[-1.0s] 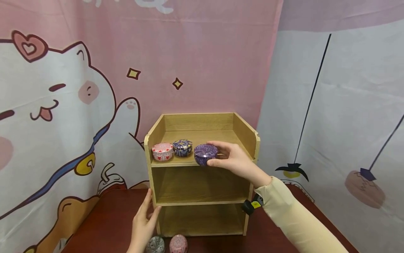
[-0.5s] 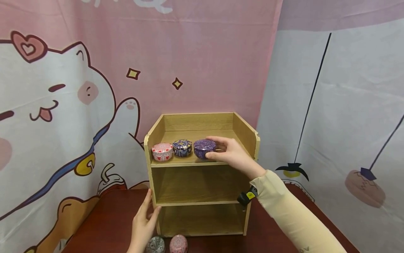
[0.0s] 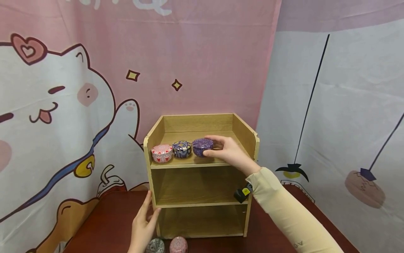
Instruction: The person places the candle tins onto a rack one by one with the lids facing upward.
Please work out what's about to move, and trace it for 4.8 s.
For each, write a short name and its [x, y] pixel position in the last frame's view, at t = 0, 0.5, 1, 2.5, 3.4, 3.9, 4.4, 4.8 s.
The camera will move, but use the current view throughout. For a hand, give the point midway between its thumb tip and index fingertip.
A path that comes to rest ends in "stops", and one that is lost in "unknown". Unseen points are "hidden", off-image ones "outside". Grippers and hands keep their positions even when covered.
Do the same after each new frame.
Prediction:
right hand: [208, 145] [208, 147] [207, 148] [206, 149] [220, 148] [226, 174] [211, 212] [200, 230]

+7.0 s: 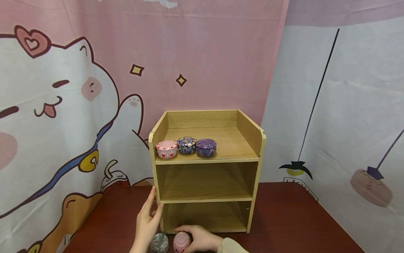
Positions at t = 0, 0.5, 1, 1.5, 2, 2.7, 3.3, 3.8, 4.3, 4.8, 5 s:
pink candle tin with red hearts: [182, 242] [182, 243] [185, 242] [185, 241] [188, 241] [191, 238] [196, 233] [199, 228] [203, 224] [206, 222] [207, 220]
right hand: [182, 242] [183, 243] [186, 244] [186, 242] [189, 241] [192, 238] [197, 233] [200, 229] [203, 225] [207, 223] [208, 221]

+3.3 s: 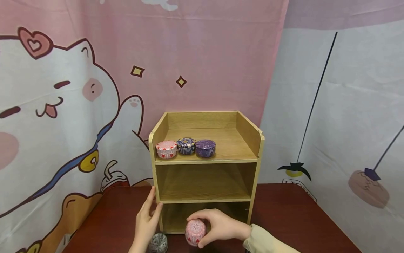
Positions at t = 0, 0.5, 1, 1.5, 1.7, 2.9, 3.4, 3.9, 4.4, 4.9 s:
pink candle tin with red hearts: [195, 233] [198, 228] [201, 223] [205, 222] [206, 220] [206, 204] [208, 200] [210, 196] [212, 190] [213, 186]
right hand: [196, 233] [199, 228] [202, 225] [206, 223] [207, 221] [208, 206] [209, 201] [212, 197] [213, 191] [214, 187]

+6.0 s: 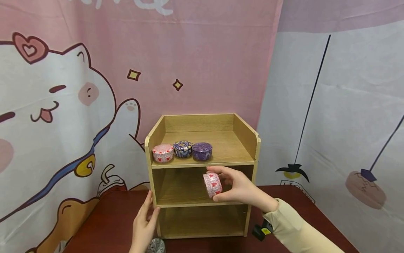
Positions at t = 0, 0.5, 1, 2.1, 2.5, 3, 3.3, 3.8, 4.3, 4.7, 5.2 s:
pink candle tin with red hearts: [213, 184] [215, 182] [216, 180] [220, 177] [222, 174] [225, 167] [227, 161] [227, 155] [227, 148] [226, 145] [225, 145]
right hand: [214, 184] [217, 183] [219, 181] [224, 176] [227, 174] [231, 168] [232, 162] [233, 156] [233, 149] [232, 144] [230, 142]

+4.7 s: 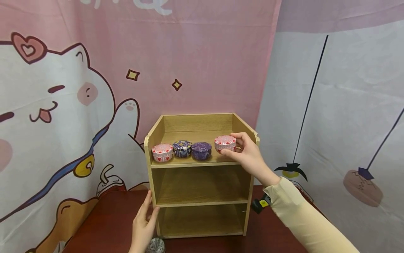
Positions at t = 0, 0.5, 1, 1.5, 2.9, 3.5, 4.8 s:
right hand: [231, 144] [229, 142] [228, 142] [226, 144] [224, 145] [224, 144] [231, 173]

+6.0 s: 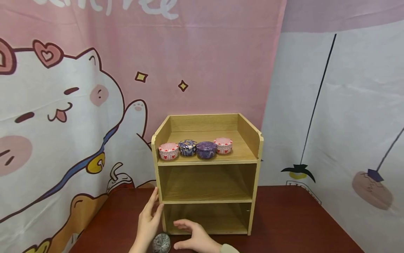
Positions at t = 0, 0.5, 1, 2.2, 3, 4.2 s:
gray patterned candle tin: [162, 244] [162, 244] [162, 244] [161, 242] [168, 242] [170, 244]
right hand: [178, 233] [169, 239] [167, 241] [169, 245] stops

